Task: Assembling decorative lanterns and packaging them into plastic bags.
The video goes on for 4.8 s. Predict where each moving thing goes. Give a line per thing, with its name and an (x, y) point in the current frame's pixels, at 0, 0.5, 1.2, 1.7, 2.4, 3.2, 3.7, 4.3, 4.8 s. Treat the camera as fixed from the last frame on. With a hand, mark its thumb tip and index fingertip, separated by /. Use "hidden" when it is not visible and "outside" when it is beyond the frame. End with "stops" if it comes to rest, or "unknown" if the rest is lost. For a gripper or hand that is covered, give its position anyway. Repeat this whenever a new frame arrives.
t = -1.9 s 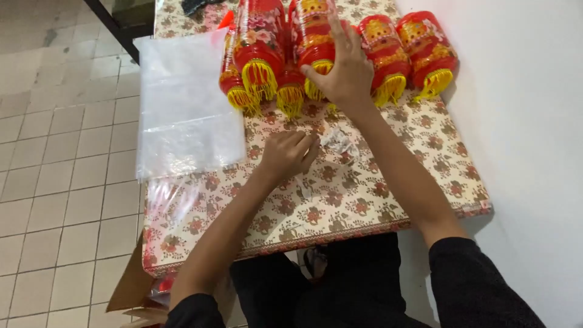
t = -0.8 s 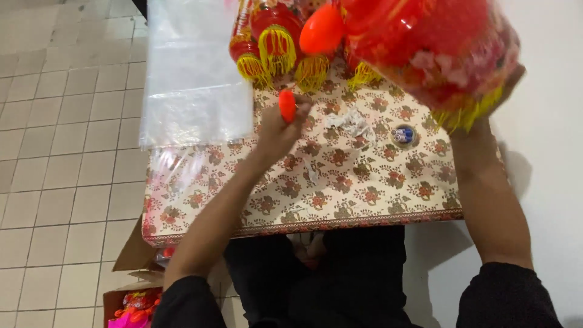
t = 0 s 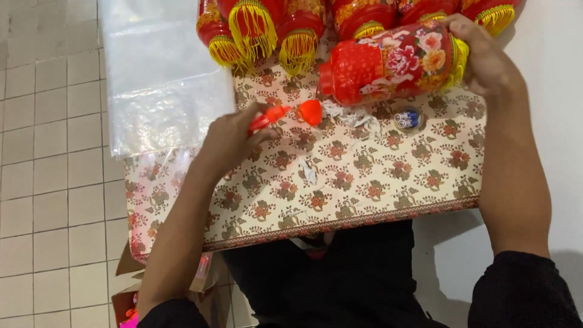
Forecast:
orange lantern handle tube: (262, 121) (293, 143) (290, 143) (295, 141) (295, 142) (297, 139) (295, 143) (297, 141) (288, 132)
orange handle cap on cord: (281, 111) (314, 137) (304, 140) (313, 136) (314, 137) (318, 137) (314, 138) (315, 136) (320, 127)
left hand: (277, 128)/(270, 112) (303, 151)/(294, 134) (288, 144)/(289, 137) (299, 145)/(301, 131) (302, 148)/(301, 131) (301, 146)/(301, 131) (305, 150)/(300, 133) (305, 149)/(301, 134) (303, 146)/(290, 124)
right hand: (450, 20)/(435, 30) (367, 86)/(371, 75) (303, 148)/(315, 130) (305, 148)/(314, 129) (307, 148)/(311, 127) (313, 144)/(322, 131) (309, 143)/(319, 133) (314, 140)/(324, 134) (316, 132)/(321, 117)

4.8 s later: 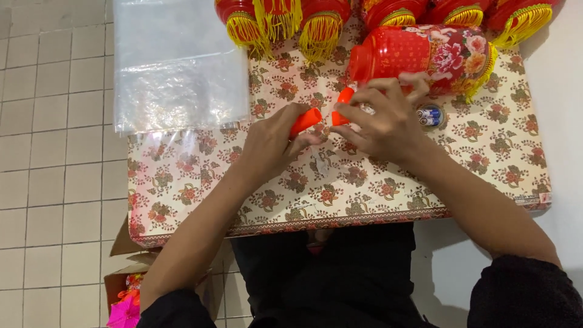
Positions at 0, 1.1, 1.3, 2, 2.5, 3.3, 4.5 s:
orange lantern handle tube: (305, 121) (304, 131) (306, 131) (317, 140) (319, 141) (318, 145) (325, 150)
blue and white battery: (426, 117) hidden hidden (340, 143) (339, 146) (333, 143) hidden
blue and white battery: (435, 117) hidden hidden hidden hidden hidden (335, 151)
left hand: (321, 137)/(308, 113) (321, 142)/(307, 126) (321, 135)/(315, 129) (327, 147)/(323, 139) (327, 148)/(323, 140) (328, 151)/(326, 140) (342, 163)/(332, 145)
right hand: (335, 123)/(341, 108) (419, 116)/(435, 120) (437, 108)/(442, 117) (356, 152)/(348, 144) (348, 151)/(340, 141) (350, 154)/(339, 154) (338, 163)/(339, 155)

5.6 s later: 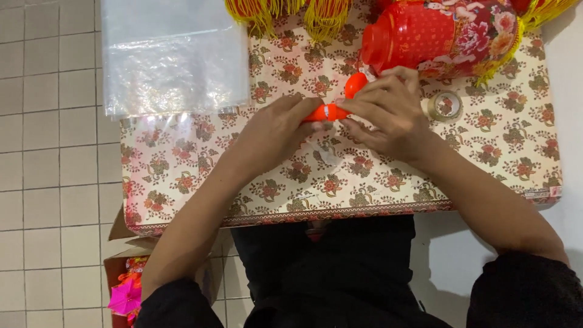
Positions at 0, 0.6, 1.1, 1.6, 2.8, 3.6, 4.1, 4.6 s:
orange lantern handle tube: (314, 114) (317, 128) (322, 119) (322, 122) (328, 119) (317, 117) (318, 116) (320, 111)
orange handle cap on cord: (339, 112) (335, 126) (344, 118) (346, 120) (355, 117) (352, 116) (352, 112) (353, 109)
left hand: (321, 126)/(323, 108) (327, 138)/(329, 120) (327, 126)/(327, 106) (325, 125)/(320, 117) (323, 120)/(321, 113) (322, 126)/(319, 105) (324, 127)/(322, 109) (321, 116)/(319, 103)
right hand: (343, 116)/(342, 105) (337, 129)/(335, 125) (345, 124)/(347, 111) (347, 126)/(349, 115) (355, 121)/(356, 110) (352, 120)/(354, 110) (355, 119)/(357, 107) (357, 111)/(358, 101)

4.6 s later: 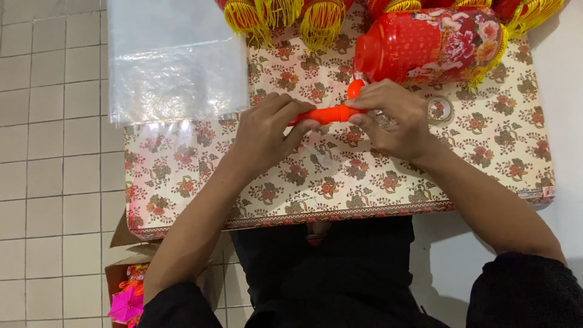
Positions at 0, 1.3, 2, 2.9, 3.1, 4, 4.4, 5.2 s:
red floral lantern with yellow tassel: (430, 46) (430, 46) (430, 46) (428, 48) (435, 26) (364, 78) (365, 78) (424, 53)
orange lantern handle tube: (315, 116) (317, 117) (321, 116) (306, 87) (289, 78) (266, 83) (267, 83) (270, 72)
orange handle cap on cord: (347, 113) (349, 111) (344, 112) (324, 71) (298, 55) (270, 57) (271, 56) (280, 47)
left hand: (317, 120)/(315, 109) (325, 129)/(315, 107) (319, 128)/(315, 115) (301, 102)/(301, 69) (286, 99)/(290, 66) (261, 86)/(287, 82) (257, 90)/(288, 83) (273, 81)/(268, 54)
right hand: (351, 115)/(352, 106) (352, 113)/(353, 104) (348, 116)/(348, 109) (414, 94)/(429, 13) (418, 71)/outside (399, 99)/(371, 55) (401, 101)/(377, 47) (436, 80)/(455, 17)

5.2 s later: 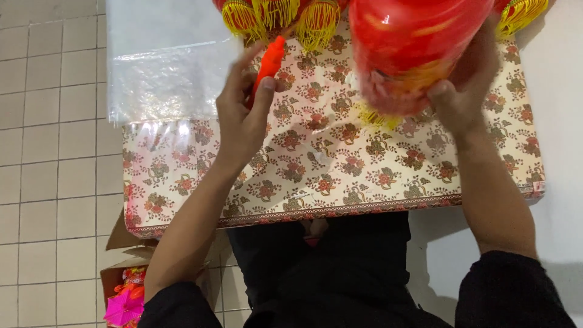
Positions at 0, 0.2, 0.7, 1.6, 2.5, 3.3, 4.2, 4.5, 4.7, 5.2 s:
red floral lantern with yellow tassel: (414, 50) (429, 32) (431, 51) (440, 58) stops
orange lantern handle tube: (267, 70) (266, 87) (281, 104) (317, 124) stops
orange handle cap on cord: (277, 46) (285, 73) (303, 95) (332, 122) stops
left hand: (270, 79)/(265, 53) (266, 92)/(265, 82) (292, 116)/(285, 96) (317, 130)/(315, 120) (319, 129)/(318, 115) (322, 129)/(315, 115) (322, 129)/(319, 115) (326, 150)/(322, 112) (320, 137)/(317, 119) (317, 130)/(319, 113)
right hand: (426, 76)/(443, 17) (421, 65)/outside (434, 81)/(454, 15) (324, 135)/(332, 113) (328, 134)/(334, 109) (329, 128)/(334, 108) (326, 129)/(332, 112) (328, 133)/(334, 114) (322, 134)/(326, 115) (326, 130)/(332, 114)

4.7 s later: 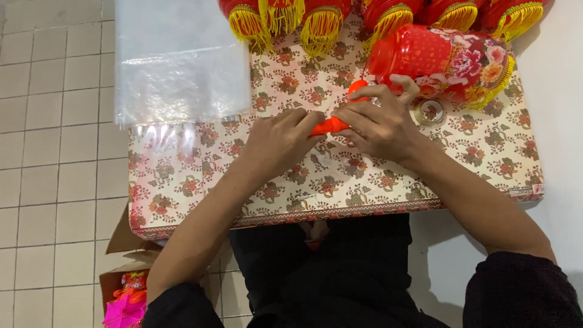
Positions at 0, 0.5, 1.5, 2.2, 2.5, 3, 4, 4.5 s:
orange lantern handle tube: (320, 128) (321, 124) (318, 129) (307, 100) (305, 111) (319, 124) (319, 120) (291, 106)
orange handle cap on cord: (338, 124) (338, 123) (340, 123) (340, 114) (314, 123) stops
blue and white battery: hidden hidden hidden (315, 98) (319, 111) (342, 119) (404, 110) (437, 105)
left hand: (324, 138)/(321, 120) (321, 132)/(323, 114) (329, 145)/(326, 117) (311, 110)/(308, 97) (318, 121)/(313, 104) (326, 134)/(324, 117) (326, 128)/(322, 115) (313, 113)/(323, 115)
right hand: (328, 135)/(331, 116) (330, 131)/(337, 116) (333, 130)/(335, 114) (337, 118)/(341, 102) (326, 135)/(329, 116) (356, 122)/(353, 118) (415, 115)/(435, 120) (336, 117)/(316, 119)

